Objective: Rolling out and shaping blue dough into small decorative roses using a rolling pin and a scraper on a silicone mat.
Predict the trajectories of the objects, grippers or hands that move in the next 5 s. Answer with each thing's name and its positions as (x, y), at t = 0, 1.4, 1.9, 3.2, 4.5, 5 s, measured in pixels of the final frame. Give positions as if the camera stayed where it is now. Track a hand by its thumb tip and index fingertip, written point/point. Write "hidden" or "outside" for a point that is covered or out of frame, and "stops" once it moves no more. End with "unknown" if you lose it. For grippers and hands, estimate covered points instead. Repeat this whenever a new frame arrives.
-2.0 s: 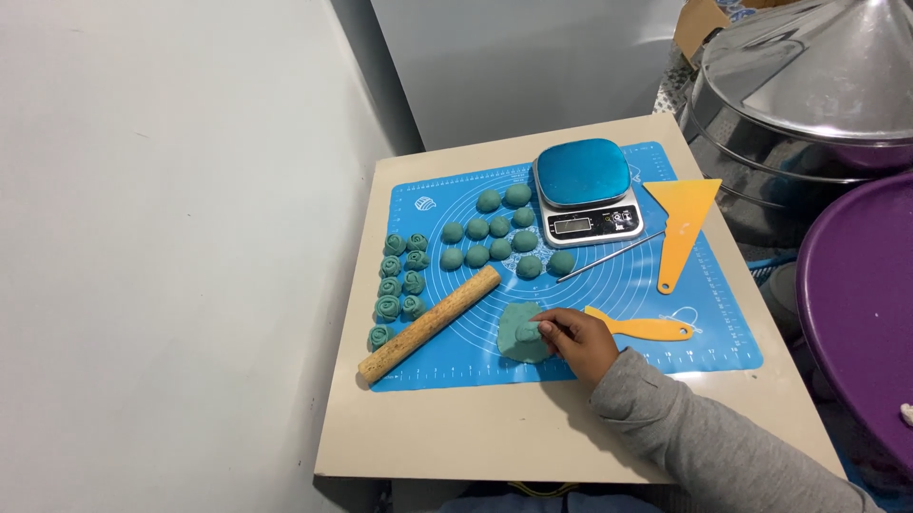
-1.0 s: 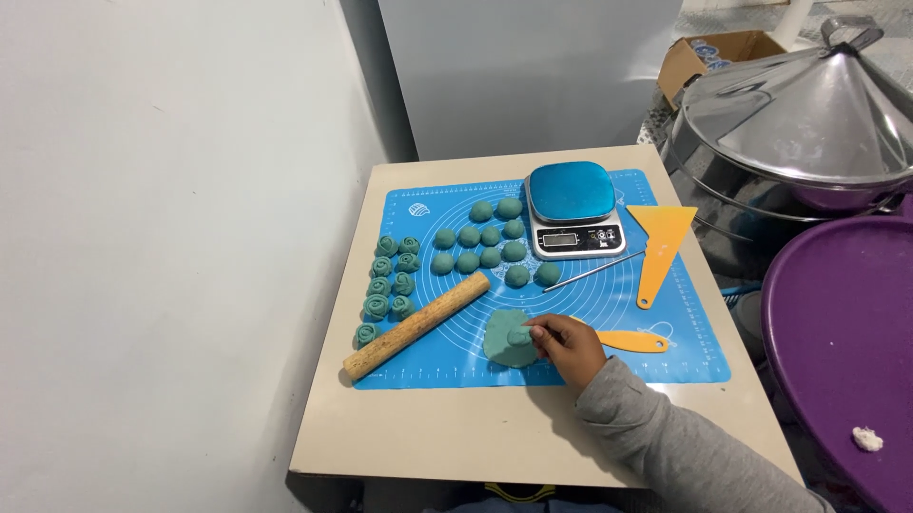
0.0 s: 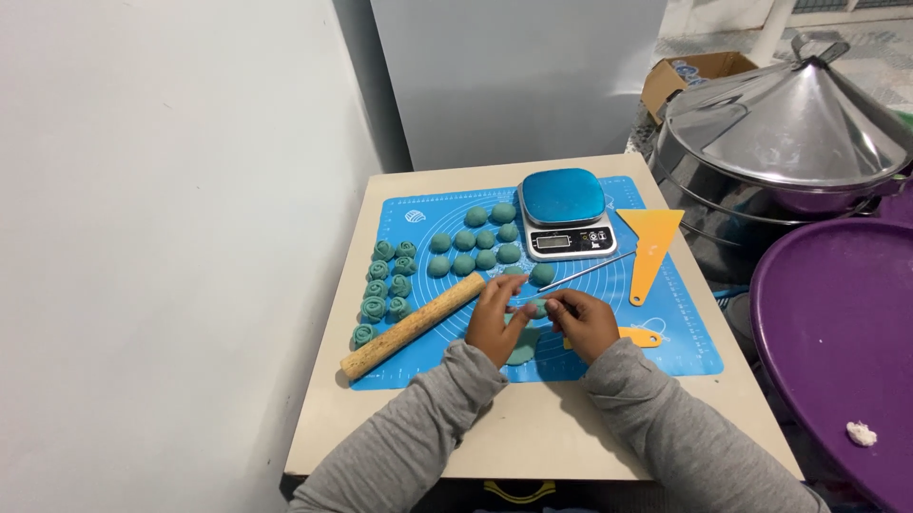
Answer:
oval lump of blue dough: (536, 308) (532, 317) (529, 313) (525, 315) (522, 320) (508, 303)
left hand: (536, 302)/(530, 278) (530, 314)/(538, 303) (532, 315)/(530, 301) (529, 309)/(536, 316) (533, 308)/(539, 318) (514, 299)/(515, 294)
right hand: (548, 296)/(540, 298) (557, 308)/(549, 308) (549, 302)/(540, 302) (538, 311)/(532, 305) (541, 321)/(543, 330) (549, 312)/(541, 316)

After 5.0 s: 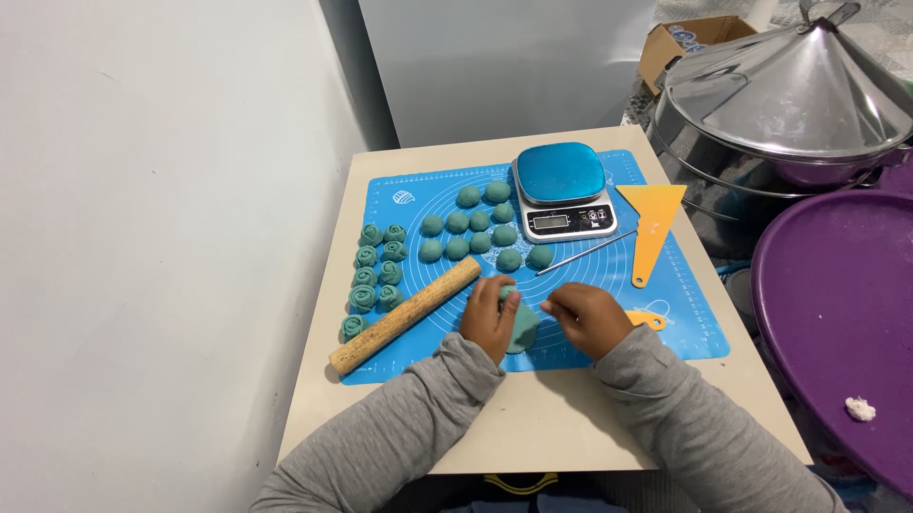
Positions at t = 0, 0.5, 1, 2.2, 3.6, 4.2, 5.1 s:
oval lump of blue dough: (508, 294) (508, 294) (511, 295) (518, 301) (560, 285) (627, 290) (627, 290)
left hand: (515, 290)/(516, 283) (513, 290)/(515, 283) (514, 292)/(518, 283) (523, 298)/(525, 289) (544, 324)/(530, 301) (537, 325)/(537, 316) (535, 328)/(539, 322)
right hand: (551, 301)/(543, 306) (584, 279)/(568, 285) (564, 288)/(562, 277) (586, 272)/(570, 282) (573, 287)/(567, 278) (644, 276)/(655, 282) (576, 286)/(575, 275)

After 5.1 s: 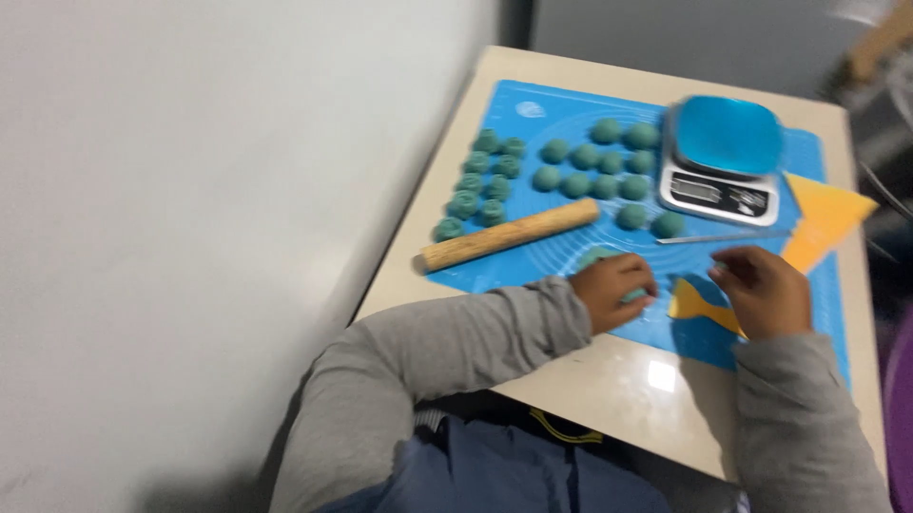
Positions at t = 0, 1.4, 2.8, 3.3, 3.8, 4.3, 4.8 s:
left hand: (649, 297)/(655, 293) (657, 292)/(659, 294) (642, 277)/(645, 282) (622, 255)/(627, 260) (610, 246)/(615, 250) (608, 269)/(608, 269) (605, 280)/(610, 279)
right hand: (710, 270)/(713, 258) (688, 267)/(689, 262) (673, 268)/(657, 266) (703, 248)/(684, 249) (640, 274)/(634, 267) (624, 277)/(618, 258) (648, 285)/(637, 260)

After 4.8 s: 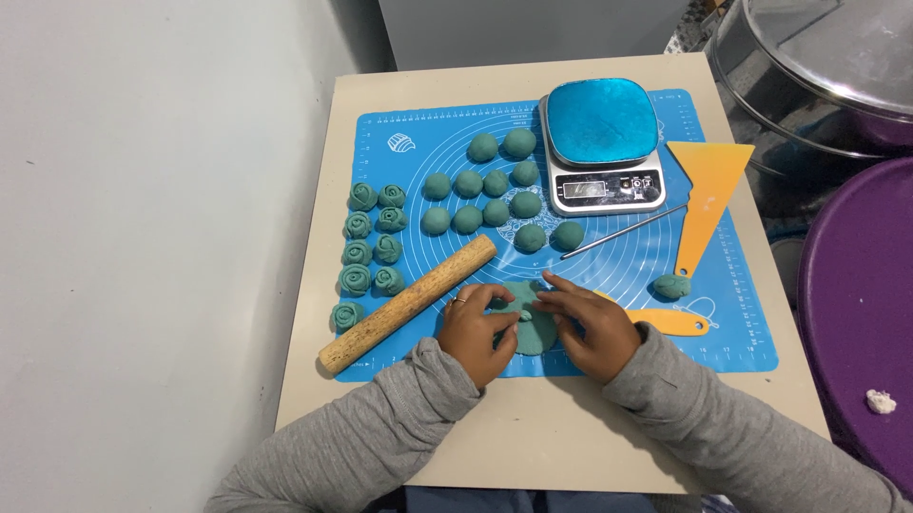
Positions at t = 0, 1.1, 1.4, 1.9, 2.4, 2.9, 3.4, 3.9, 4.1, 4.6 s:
small orange scraper: (652, 321) (652, 321) (652, 321) (652, 321) (648, 342) (646, 339) (569, 238) (559, 267) (566, 275) (578, 276)
right hand: (554, 317)/(535, 296) (565, 323)/(537, 297) (589, 292)/(573, 271) (636, 282)/(631, 276) (653, 324)/(656, 312) (631, 288)/(609, 270) (568, 290)/(556, 286) (559, 306)/(553, 301) (552, 308)/(546, 307) (563, 297)/(558, 296)

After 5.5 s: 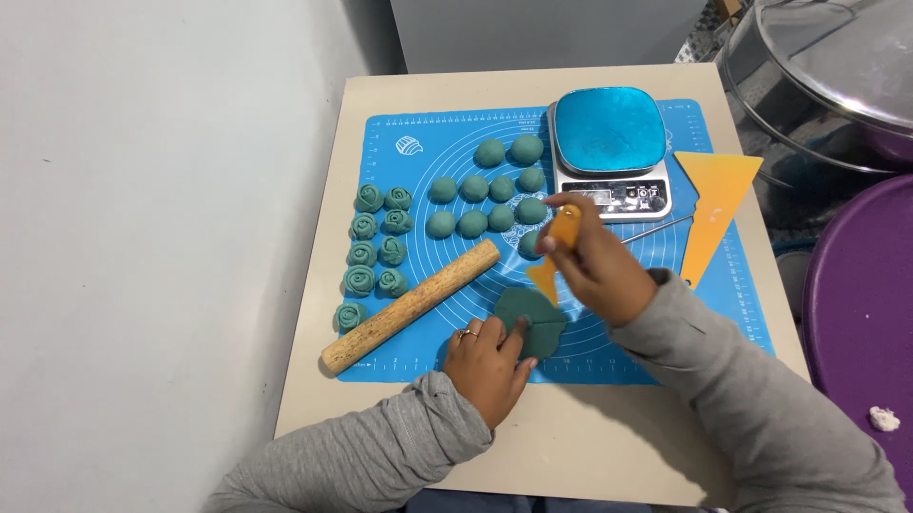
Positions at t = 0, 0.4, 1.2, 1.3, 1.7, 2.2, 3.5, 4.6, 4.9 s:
small orange scraper: (556, 252) (537, 270) (537, 281) (537, 281) (535, 284) (525, 276) (549, 254) (509, 314) (507, 314)
left hand: (533, 361)/(523, 322) (534, 363)/(524, 328) (533, 360)/(525, 330) (533, 360)/(526, 331) (534, 359)/(523, 328) (532, 359)/(519, 331) (537, 363)/(525, 331) (543, 387)/(531, 323) (543, 387)/(531, 323)
right hand: (546, 246)/(547, 209) (525, 272)/(532, 250) (525, 282)/(530, 268) (524, 282)/(529, 271) (521, 296)/(522, 267) (522, 304)/(511, 276) (539, 255)/(534, 240) (508, 309)/(504, 311) (516, 311)/(507, 318)

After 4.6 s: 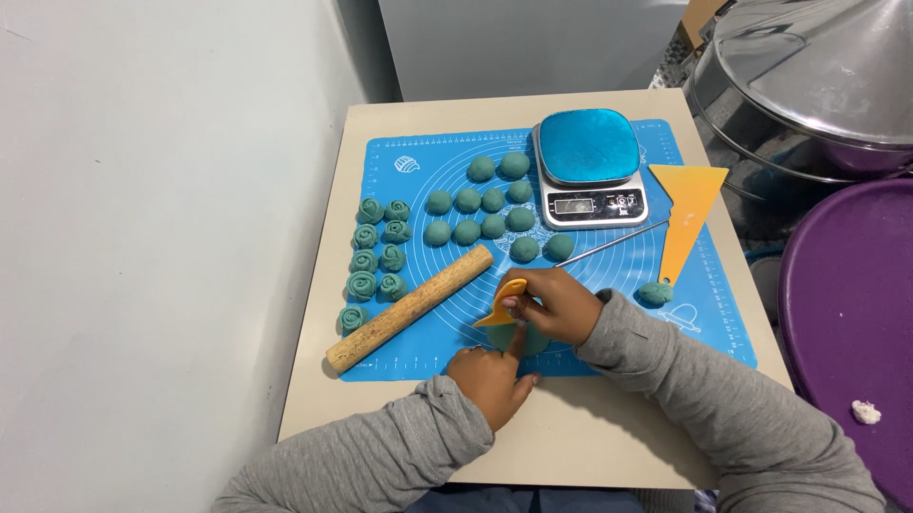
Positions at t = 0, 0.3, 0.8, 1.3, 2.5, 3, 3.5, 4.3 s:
small orange scraper: (502, 304) (501, 305) (492, 310) (469, 317) (558, 336) (553, 324) (544, 327) (556, 354)
left hand: (537, 375)/(524, 317) (536, 375)/(523, 317) (536, 374)/(516, 349) (529, 374)/(509, 379) (497, 319)/(512, 312) (489, 326)/(520, 317) (491, 333)/(518, 321) (484, 327)/(516, 306)
right hand: (502, 298)/(498, 303) (509, 302)/(501, 309) (498, 310)/(495, 313) (472, 317)/(470, 319) (563, 324)/(561, 321) (560, 309)/(557, 306) (543, 315)/(537, 306) (548, 331)/(544, 326)

